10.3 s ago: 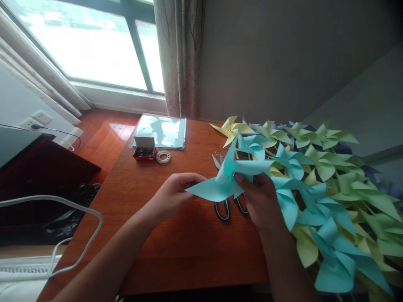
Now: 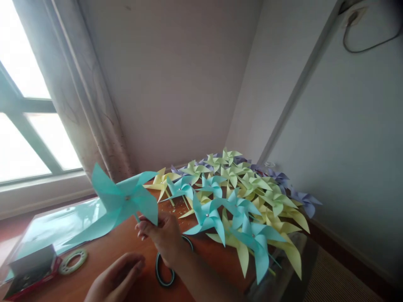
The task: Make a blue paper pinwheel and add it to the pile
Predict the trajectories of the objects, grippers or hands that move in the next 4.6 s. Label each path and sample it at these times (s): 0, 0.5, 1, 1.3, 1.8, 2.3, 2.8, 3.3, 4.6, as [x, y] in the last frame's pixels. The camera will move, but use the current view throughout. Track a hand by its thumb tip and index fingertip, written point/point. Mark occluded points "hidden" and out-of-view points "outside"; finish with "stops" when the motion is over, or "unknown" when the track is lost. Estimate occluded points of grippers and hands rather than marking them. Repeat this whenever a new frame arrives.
blue paper pinwheel: [126, 199] [115, 206] [185, 208] [247, 207] [255, 207] [252, 208] [198, 237] [251, 218] [268, 215]
right hand: [135, 223]/[136, 221] [130, 237]/[138, 226] [203, 232]/[200, 231] [260, 230]/[261, 229] [271, 232]/[275, 236] [268, 233]/[273, 237] [226, 265]/[234, 283] [274, 244]/[279, 253] [104, 299]/[111, 288]

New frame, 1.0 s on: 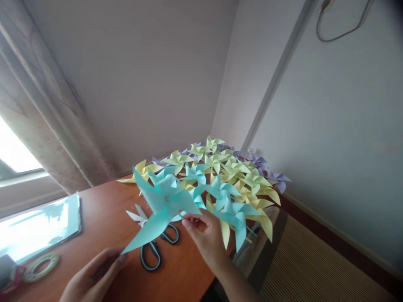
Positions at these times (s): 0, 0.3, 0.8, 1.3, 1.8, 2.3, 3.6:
blue paper pinwheel: [166, 200] [227, 191] [234, 190] [232, 191] [181, 224] [231, 201] [246, 196]
right hand: [183, 220]/[181, 219] [238, 210]/[239, 209] [247, 210]/[251, 213] [245, 211]/[250, 214] [206, 245]/[214, 259] [249, 220]/[253, 227] [77, 301]/[86, 290]

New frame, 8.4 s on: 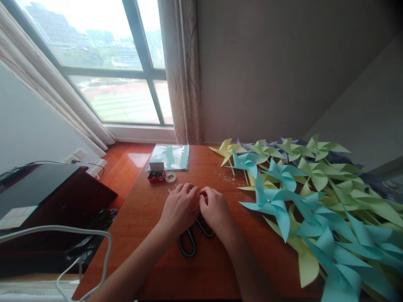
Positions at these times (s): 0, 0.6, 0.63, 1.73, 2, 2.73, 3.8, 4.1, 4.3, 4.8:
black-handled scissors: [188, 216] [179, 213] [178, 213] [170, 195] stops
square blue paper sheet: hidden hidden hidden hidden hidden hidden [201, 139] [216, 196] [208, 226] [202, 228]
left hand: [198, 201]/[199, 196] [192, 207]/[198, 202] [190, 205]/[197, 200] [186, 166]/[185, 167] [187, 167]/[185, 166] [179, 163]/[179, 165] [197, 157]/[197, 160] [209, 228]/[208, 235] [196, 266]/[199, 275] [198, 267]/[195, 277]
right hand: [203, 197]/[199, 197] [187, 223]/[182, 228] [186, 224]/[180, 228] [181, 224]/[177, 224] [181, 223]/[177, 223] [182, 222]/[178, 222] [193, 162]/[195, 170] [211, 197]/[214, 194] [233, 231]/[224, 220] [240, 260]/[228, 247]

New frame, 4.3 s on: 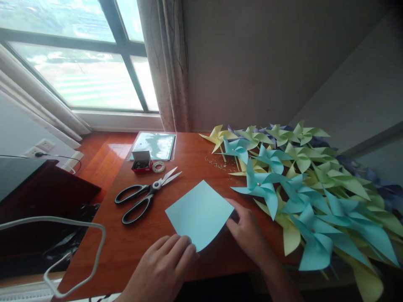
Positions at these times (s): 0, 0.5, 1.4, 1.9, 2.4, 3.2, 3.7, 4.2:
square blue paper sheet: [200, 214] [194, 216] [197, 216] [197, 216] [198, 217] [194, 219] [190, 205] [189, 204]
left hand: [189, 254]/[193, 261] [191, 254]/[189, 263] [186, 241]/[190, 242] [188, 243]/[193, 242] [189, 247]/[195, 246] [208, 239]/[208, 252] [207, 230]/[206, 248] [208, 230]/[207, 247]
right hand: [225, 216]/[216, 206] [233, 242]/[221, 231] [218, 239]/[211, 238] [219, 240]/[211, 236] [214, 254]/[207, 248] [222, 255]/[212, 252] [214, 246]/[210, 248] [215, 246]/[211, 247]

